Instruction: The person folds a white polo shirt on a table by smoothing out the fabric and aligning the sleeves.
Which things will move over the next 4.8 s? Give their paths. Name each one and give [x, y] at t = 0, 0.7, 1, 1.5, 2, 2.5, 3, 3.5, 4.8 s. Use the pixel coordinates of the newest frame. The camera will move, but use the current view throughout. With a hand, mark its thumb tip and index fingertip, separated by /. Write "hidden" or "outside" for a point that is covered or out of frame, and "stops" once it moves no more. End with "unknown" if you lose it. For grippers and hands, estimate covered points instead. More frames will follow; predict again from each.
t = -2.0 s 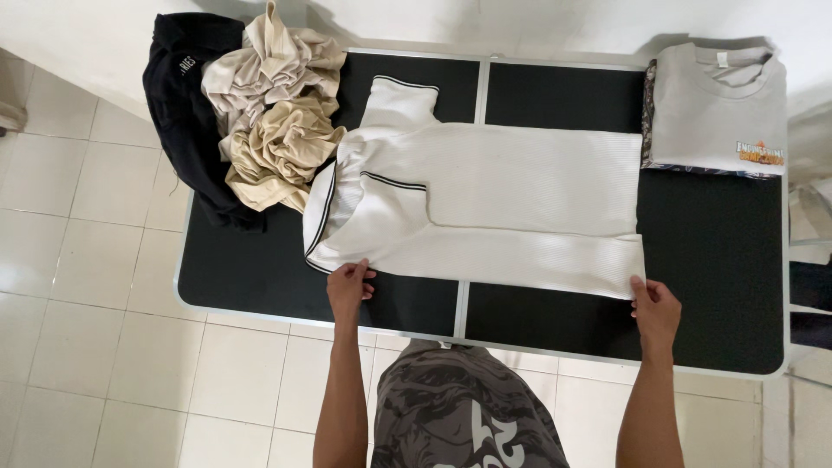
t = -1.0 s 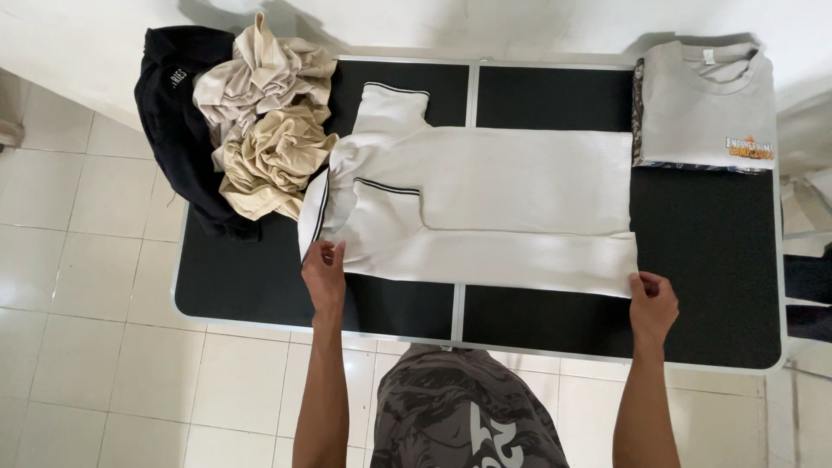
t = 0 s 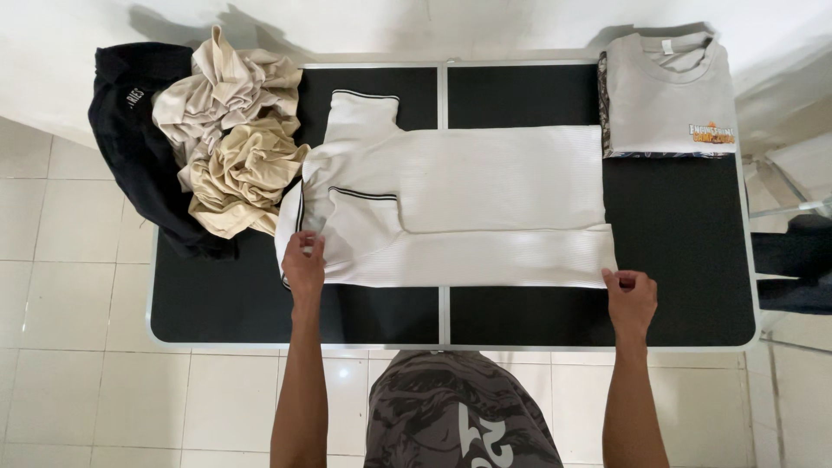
left hand: [323, 239]/[315, 235] [348, 278]/[343, 275] [370, 287]/[354, 273] [357, 275]/[331, 264] [350, 270]/[305, 266] [414, 276]/[384, 253] [426, 266]/[396, 242] [354, 264]/[350, 251] [359, 269]/[321, 252]
right hand: [606, 273]/[620, 277] [603, 282]/[613, 280] [542, 267]/[550, 255] [521, 270]/[537, 246] [520, 271]/[545, 243] [496, 267]/[514, 237] [512, 266]/[523, 240] [527, 264]/[540, 239] [525, 263]/[540, 239]

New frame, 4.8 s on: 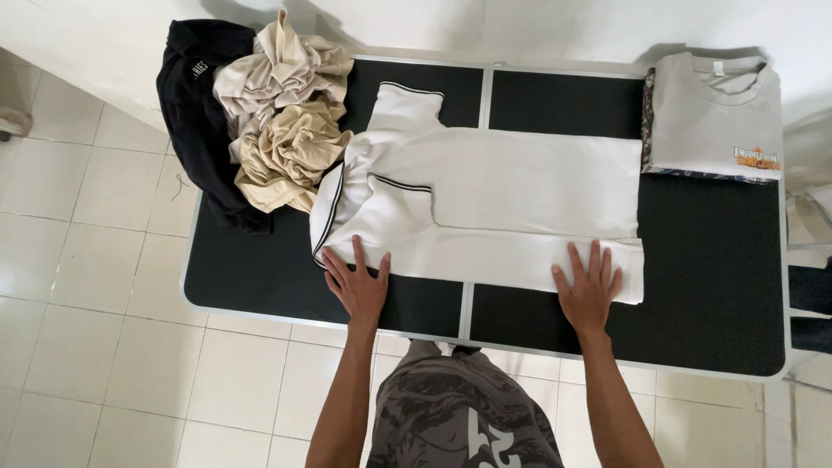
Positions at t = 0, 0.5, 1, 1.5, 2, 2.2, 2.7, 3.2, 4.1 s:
left hand: [388, 258]/[354, 236] [423, 261]/[390, 239] [442, 255]/[421, 228] [430, 253]/[417, 228] [428, 248]/[402, 223] [407, 235]/[396, 220] [391, 231]/[380, 205] [381, 238]/[377, 226] [324, 214]/[362, 215]
right hand: [554, 270]/[571, 249] [551, 266]/[570, 244] [567, 264]/[581, 243] [588, 265]/[609, 247] [586, 262]/[609, 246] [563, 253]/[574, 234] [416, 204]/[433, 187] [415, 192]/[423, 187] [401, 248]/[391, 237]

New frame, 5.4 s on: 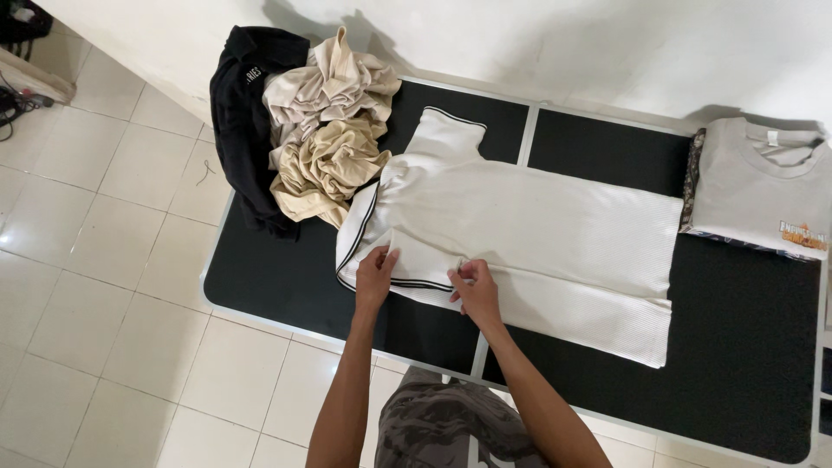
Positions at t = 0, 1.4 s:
left hand: [396, 252]/[392, 251] [382, 271]/[377, 256]

